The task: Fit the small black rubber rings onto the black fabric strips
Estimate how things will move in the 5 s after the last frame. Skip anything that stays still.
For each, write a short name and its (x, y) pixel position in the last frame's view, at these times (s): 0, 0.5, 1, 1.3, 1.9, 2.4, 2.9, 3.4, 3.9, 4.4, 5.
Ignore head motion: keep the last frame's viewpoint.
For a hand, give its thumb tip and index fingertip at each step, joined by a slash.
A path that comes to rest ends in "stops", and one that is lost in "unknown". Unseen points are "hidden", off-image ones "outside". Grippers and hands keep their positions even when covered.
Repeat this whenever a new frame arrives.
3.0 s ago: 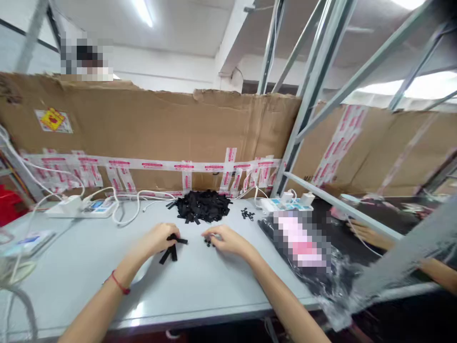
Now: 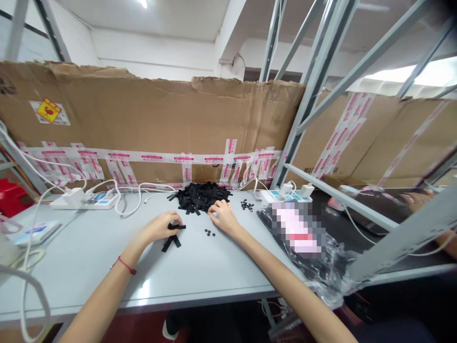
black fabric strip: hidden hidden (197, 212) (205, 216) (205, 222) (205, 222) (207, 223) (206, 229) hidden hidden hidden
left hand: (180, 230)/(182, 229) (180, 233)/(179, 218) (197, 209)/(200, 210) (197, 219)/(202, 217) (204, 220)/(203, 227) (206, 224)/(205, 230) (206, 226)/(204, 231) (209, 228)/(204, 235) (172, 220)/(172, 220) (196, 210)/(200, 224) (204, 223)/(204, 228)
right hand: (210, 213)/(209, 215) (201, 211)/(199, 214) (199, 210)/(200, 212) (209, 215)/(207, 212) (205, 221)/(206, 224) (212, 223)/(213, 228) (208, 219)/(212, 228) (208, 221)/(214, 231) (229, 216)/(230, 224) (198, 219)/(198, 222) (207, 220)/(204, 220)

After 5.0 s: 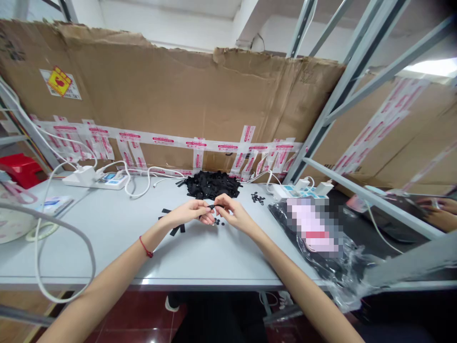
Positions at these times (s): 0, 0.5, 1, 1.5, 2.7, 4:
black fabric strip: (213, 206) (215, 211) (214, 214) (208, 214) hidden hidden
black fabric strip: hidden hidden hidden hidden (205, 210) (215, 215)
left hand: (215, 210)/(213, 215) (219, 213)/(216, 222) (218, 210)/(208, 222) (208, 210)/(204, 215) (210, 201)/(206, 213) (218, 216)/(216, 224)
right hand: (218, 208)/(214, 207) (216, 209)/(219, 219) (219, 210)/(224, 218) (224, 211)/(225, 220) (212, 204)/(211, 208) (222, 208)/(229, 215)

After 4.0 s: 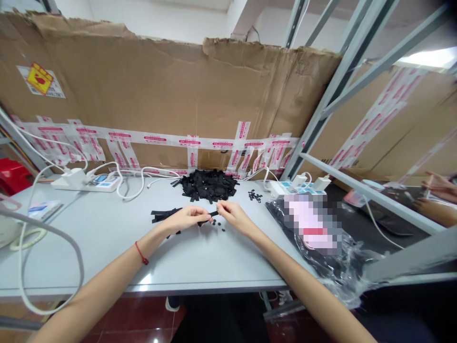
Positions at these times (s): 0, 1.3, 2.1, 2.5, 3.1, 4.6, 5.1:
black fabric strip: hidden hidden (209, 202) (210, 210) (213, 206) (160, 219) hidden
left hand: (213, 217)/(212, 225) (197, 197)/(195, 201) (208, 206)/(211, 199) (210, 209)/(204, 219) (215, 207)/(209, 220) (174, 205)/(171, 206) (185, 201)/(185, 203)
right hand: (217, 208)/(225, 215) (220, 220)/(217, 217) (212, 207)/(213, 203) (216, 210)/(215, 217) (214, 206)/(212, 220) (240, 210)/(236, 214) (209, 188)/(205, 188)

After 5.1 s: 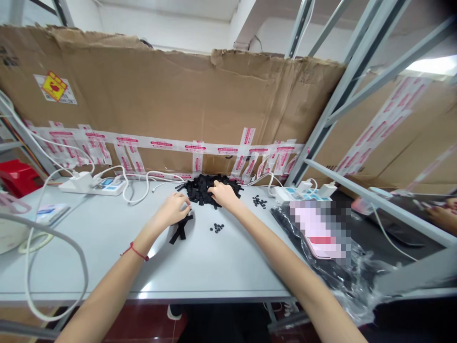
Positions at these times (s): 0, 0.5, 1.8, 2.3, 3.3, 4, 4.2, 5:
black fabric strip: hidden (205, 196) (215, 229) (221, 226) hidden hidden hidden hidden
black fabric strip: hidden hidden hidden hidden hidden (220, 207) (222, 207) (207, 195)
left hand: (190, 206)/(191, 208) (199, 197)/(199, 191) (220, 234)/(217, 241) (222, 227)/(219, 232) (194, 202)/(197, 202) (219, 209)/(221, 208) (226, 209)/(223, 209) (208, 197)/(209, 196)
right hand: (214, 193)/(210, 193) (213, 196)/(212, 198) (216, 234)/(218, 240) (224, 220)/(226, 231) (227, 207)/(222, 207) (236, 209)/(235, 211) (245, 209)/(242, 214) (246, 228)/(243, 229)

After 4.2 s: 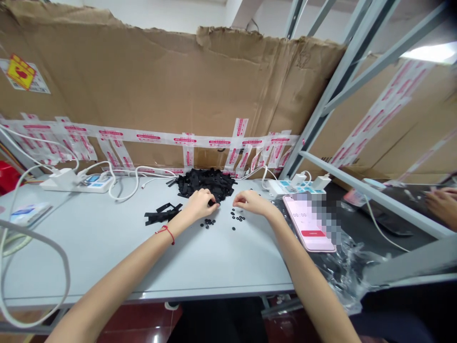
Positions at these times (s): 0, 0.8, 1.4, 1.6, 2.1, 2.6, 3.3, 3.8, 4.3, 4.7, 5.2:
black fabric strip: (214, 202) (197, 191) (209, 200) (218, 206) (219, 205) (210, 210) (207, 223) (173, 207) hidden hidden hidden
left hand: (217, 205)/(215, 204) (198, 193)/(199, 191) (208, 205)/(208, 205) (207, 206)/(207, 206) (213, 215)/(210, 221) (212, 211)/(211, 219) (206, 219)/(203, 223) (169, 202)/(167, 204) (211, 198)/(212, 200) (215, 191)/(216, 194) (212, 206)/(208, 210)
right hand: (236, 204)/(234, 209) (237, 223)/(235, 224) (214, 209)/(208, 199) (213, 209)/(206, 206) (216, 209)/(212, 203) (210, 208)/(211, 220) (218, 208)/(217, 214) (226, 218)/(229, 219) (225, 208)/(228, 212) (223, 199)/(223, 201) (214, 208)/(213, 212)

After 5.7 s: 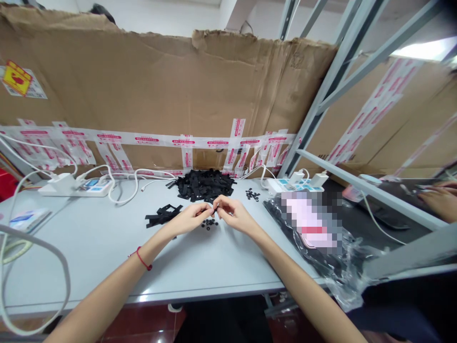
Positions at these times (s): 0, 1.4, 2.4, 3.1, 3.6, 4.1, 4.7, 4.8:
black fabric strip: (214, 210) (210, 213) (213, 212) (190, 207) (187, 214) (184, 216) stops
left hand: (216, 210)/(211, 220) (213, 212)/(209, 220) (216, 213)/(215, 218) (193, 207)/(191, 211) (186, 213)/(174, 201) (183, 219)/(177, 209) (183, 214)/(181, 204) (189, 207)/(185, 199)
right hand: (219, 212)/(216, 210) (211, 213)/(215, 222) (215, 208)/(216, 217) (232, 208)/(232, 216) unknown

